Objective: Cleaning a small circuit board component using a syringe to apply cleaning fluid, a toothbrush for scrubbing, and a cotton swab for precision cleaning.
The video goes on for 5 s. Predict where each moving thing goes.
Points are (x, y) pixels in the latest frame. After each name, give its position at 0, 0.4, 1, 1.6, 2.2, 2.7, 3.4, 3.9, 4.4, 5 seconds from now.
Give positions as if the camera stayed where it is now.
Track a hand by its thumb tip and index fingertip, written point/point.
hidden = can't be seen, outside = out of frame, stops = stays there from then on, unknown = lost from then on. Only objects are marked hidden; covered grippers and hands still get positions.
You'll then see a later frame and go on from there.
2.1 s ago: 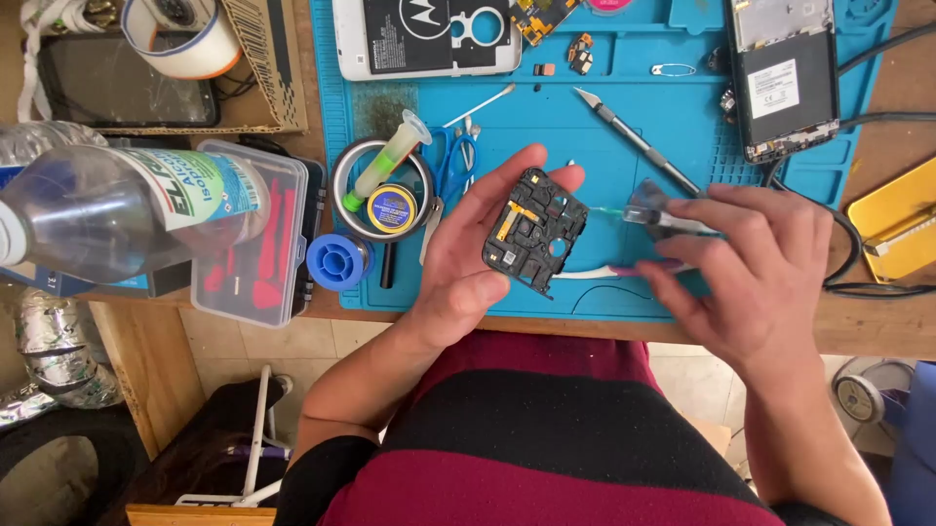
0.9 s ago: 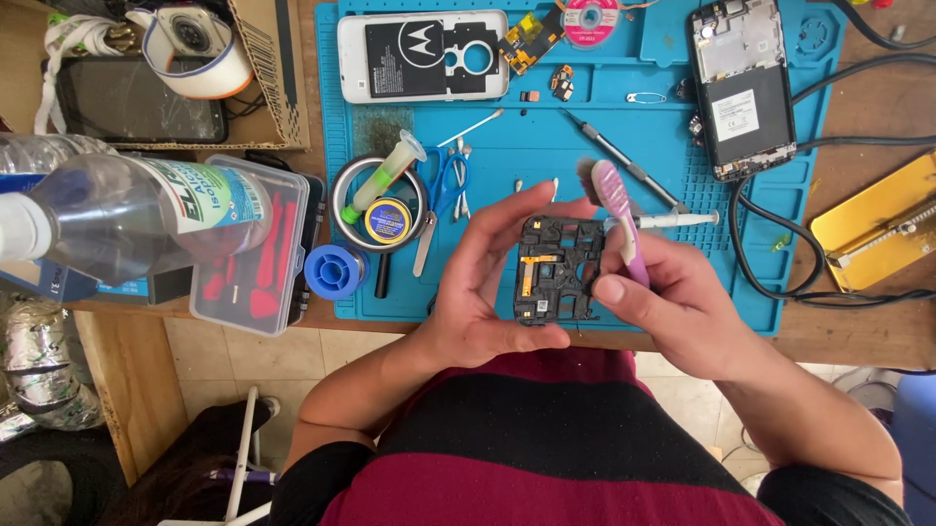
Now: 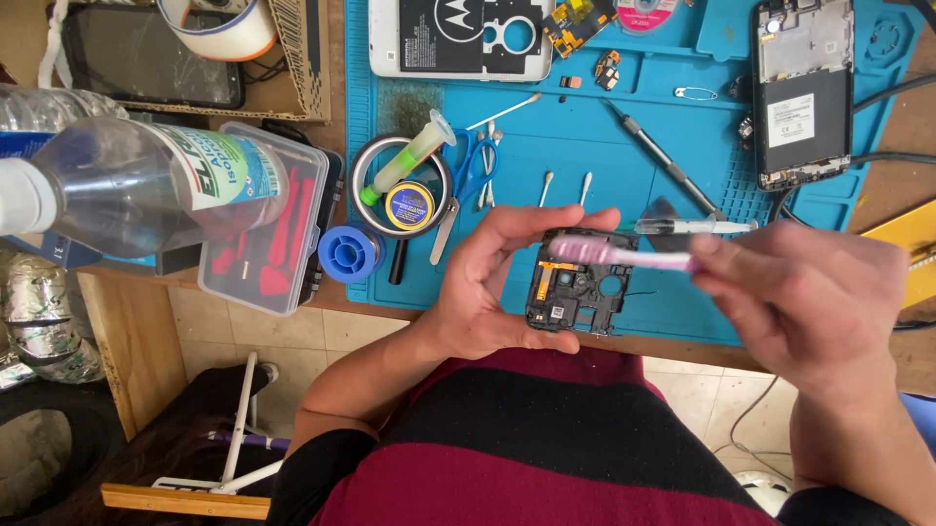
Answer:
pink and white toothbrush: (658, 260) (633, 299) (640, 321) (655, 301) (662, 341) (676, 316) (628, 325) (621, 331) (676, 268) (646, 339)
left hand: (570, 351)/(571, 221) (574, 353)/(569, 218) (570, 348)/(561, 218) (565, 356)/(558, 226) (557, 365)/(551, 226) (557, 364)/(556, 229) (577, 364)/(571, 235) (575, 356)/(570, 232) (578, 352)/(570, 225) (565, 343)/(575, 237)
right hand: (695, 278)/(705, 253) (666, 319)/(666, 293) (673, 347)/(680, 317) (696, 330)/(702, 305) (694, 359)/(691, 325) (707, 342)/(719, 319) (647, 348)/(656, 319) (642, 342)/(650, 311) (701, 288)/(721, 267) (671, 355)/(668, 319)

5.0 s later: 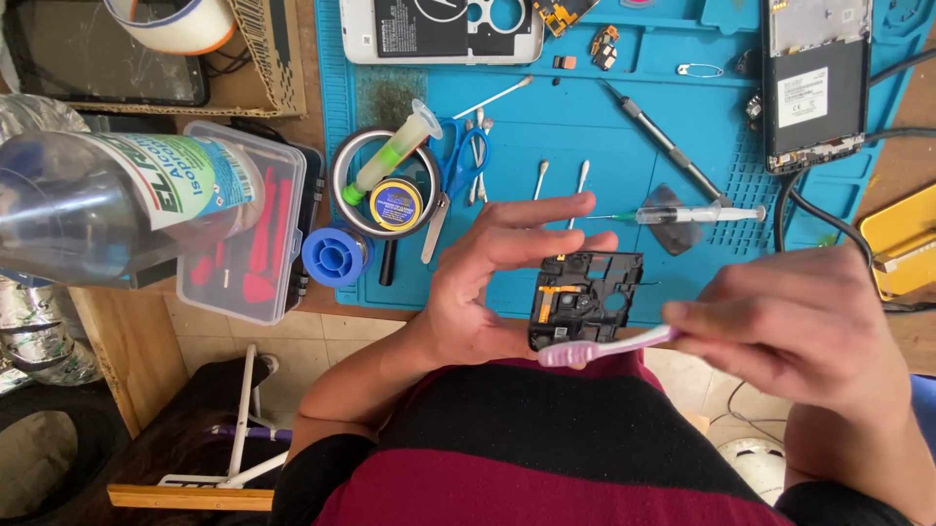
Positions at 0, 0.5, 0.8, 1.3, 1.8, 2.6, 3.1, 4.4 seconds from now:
black phone board component with orange flex strip: (585, 300) (578, 298) (568, 299) (573, 295) (581, 294) (582, 290) (572, 299) (461, 275)
pink and white toothbrush: (646, 339) (660, 323) (718, 253) (660, 338) (637, 322) (622, 345) (625, 344) (597, 295)
left hand: (561, 354)/(568, 241) (574, 360)/(561, 240) (560, 363)/(550, 236) (566, 350)/(555, 234) (583, 359)/(563, 238) (576, 333)/(563, 232) (565, 350)/(554, 241) (434, 334)/(479, 185)
right hand: (673, 354)/(669, 317) (698, 341)/(692, 310) (750, 275)/(774, 244) (694, 351)/(698, 330) (666, 342)/(672, 310) (642, 356)/(642, 327) (648, 355)/(651, 328) (602, 208)/(597, 214)

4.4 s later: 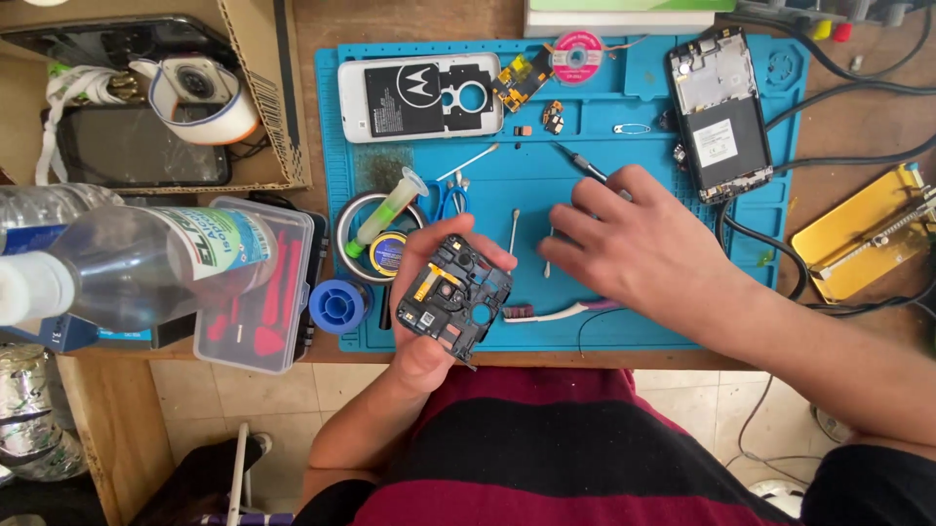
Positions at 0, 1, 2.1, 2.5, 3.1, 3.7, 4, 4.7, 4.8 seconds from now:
black phone board component with orange flex strip: (455, 297) (464, 320) (497, 288) (520, 313) (526, 319) (531, 319) (535, 318) (535, 319) (524, 307)
white cotton swab: (550, 251) (505, 228) (598, 280) (555, 302) (517, 316) (527, 318) (527, 315) (531, 315) (577, 285)
left hand: (436, 343)/(464, 225) (431, 370)/(492, 246) (470, 334)/(512, 206) (514, 370)/(533, 238) (533, 381)/(538, 250) (540, 380)/(543, 252) (546, 376)/(546, 250) (546, 378)/(545, 253) (528, 368)/(524, 241)
right hand: (571, 242)/(567, 247) (566, 247)/(559, 252) (626, 252)/(612, 279) (567, 306)/(569, 292) (544, 328)/(560, 307) (551, 330)/(561, 310) (549, 320)/(565, 310) (546, 326)/(566, 311) (565, 308)/(572, 292)

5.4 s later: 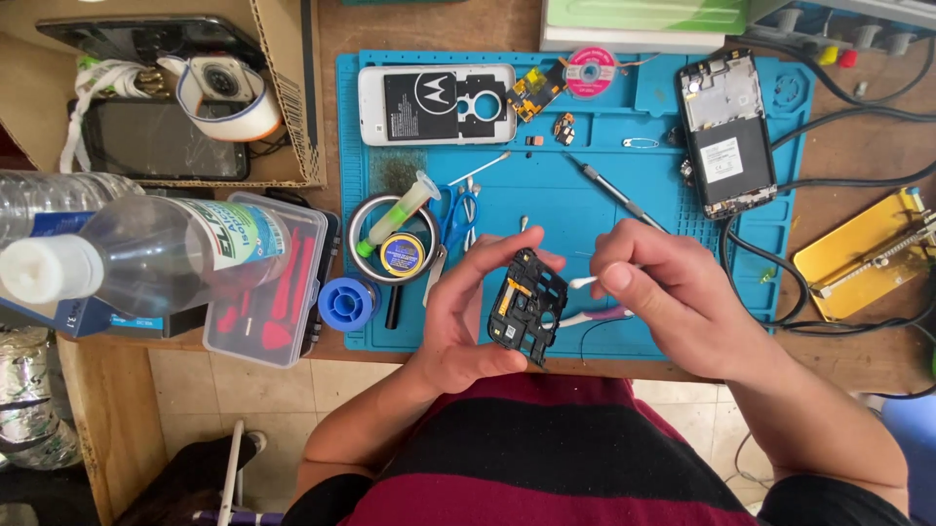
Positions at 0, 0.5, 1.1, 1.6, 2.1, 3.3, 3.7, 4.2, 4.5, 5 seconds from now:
black phone board component with orange flex strip: (528, 307) (529, 301) (535, 298) (528, 285) (534, 291) (523, 286) (530, 291) (534, 293) (532, 298) (514, 293)
white cotton swab: (611, 276) (642, 282) (655, 270) (641, 274) (647, 276) (593, 288) (580, 296) (583, 299) (581, 306) (612, 269)
left hand: (521, 359)/(534, 233) (519, 351)/(533, 230) (517, 345)/(549, 229) (503, 314)/(558, 219) (499, 320)/(579, 234) (485, 294)/(563, 238) (494, 305)/(569, 238) (509, 321)/(565, 238) (497, 330)/(564, 245) (473, 306)/(556, 242)
right hand: (611, 270)/(606, 297) (619, 294)/(631, 281) (626, 283)/(644, 270) (614, 289)/(634, 275) (628, 269)/(618, 289) (579, 284)/(590, 274) (571, 294)/(582, 286) (571, 287)/(590, 293) (569, 308)/(578, 303) (632, 270)/(618, 269)

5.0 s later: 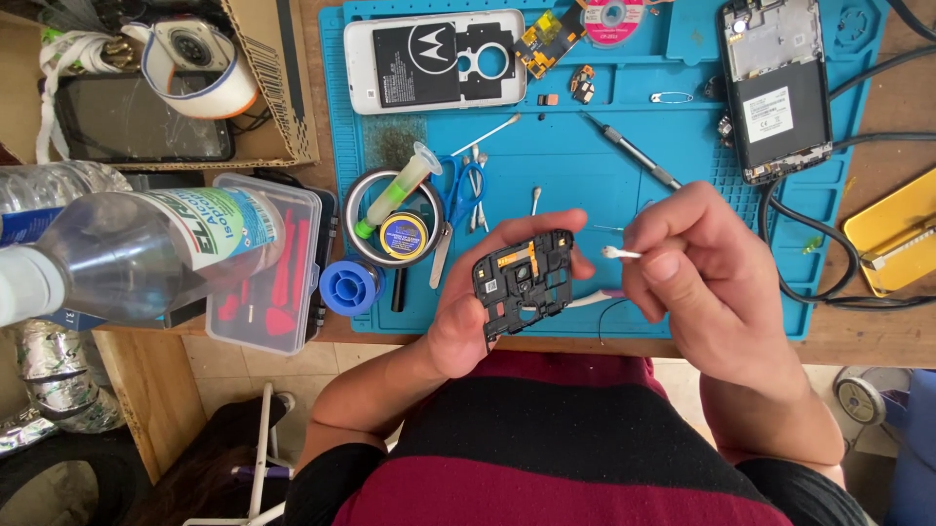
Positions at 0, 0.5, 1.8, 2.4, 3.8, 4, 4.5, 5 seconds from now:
black phone board component with orange flex strip: (524, 283) (530, 285) (561, 306) (569, 289) (573, 289) (570, 278) (564, 256) (540, 217)
white cotton swab: (636, 254) (687, 239) (670, 300) (700, 299) (617, 297) (680, 276) (671, 236) (632, 199)
left hand: (476, 306)/(572, 221) (480, 302)/(578, 221) (531, 361)/(593, 237) (592, 311)/(595, 223) (606, 313)/(604, 224) (587, 306)/(597, 216) (514, 318)/(575, 199) (479, 224)/(584, 199)
right hand: (659, 256)/(642, 252) (648, 257)/(646, 244) (623, 307)/(626, 291) (660, 304)/(683, 290) (598, 296)/(606, 290) (659, 270)/(669, 262) (653, 233)/(671, 234) (629, 242)/(637, 223)

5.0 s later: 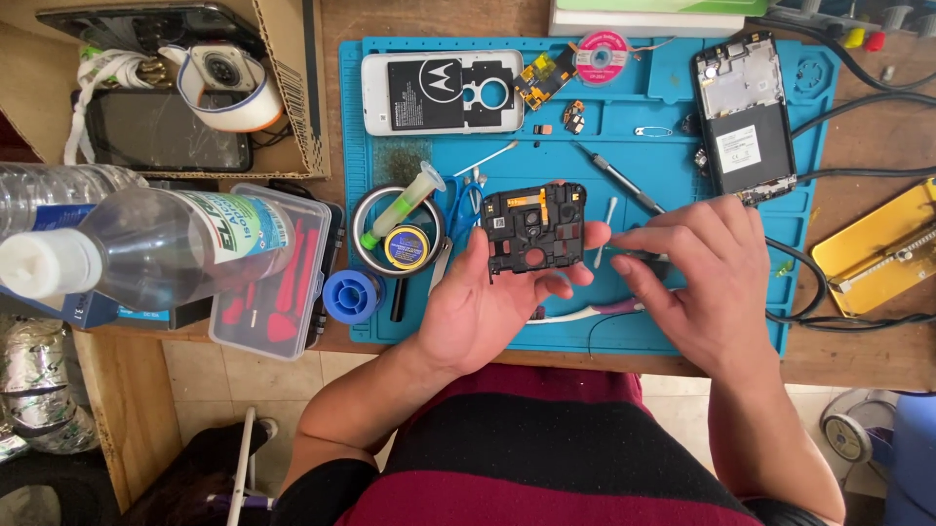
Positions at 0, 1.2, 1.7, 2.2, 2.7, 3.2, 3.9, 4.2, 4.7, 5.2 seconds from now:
black phone board component with orange flex strip: (534, 228) (589, 305) (561, 318) (575, 292) (598, 287) (628, 295) (555, 298) (561, 296) (565, 298) (580, 305)
left hand: (478, 231)/(574, 213) (546, 296)/(637, 289) (502, 331)/(613, 289) (531, 332)/(596, 242) (588, 346)/(591, 230) (597, 348)/(610, 225) (501, 311)/(581, 237) (511, 316)/(593, 237) (513, 316)/(594, 229) (520, 317)/(608, 233)
right hand: (616, 255)/(623, 238) (604, 361)/(636, 271) (658, 357)/(642, 262) (679, 333)/(658, 284) (609, 352)/(670, 240) (626, 368)/(705, 265) (608, 331)/(616, 310) (628, 301)/(616, 313) (631, 295)/(624, 310) (636, 305)/(638, 322)

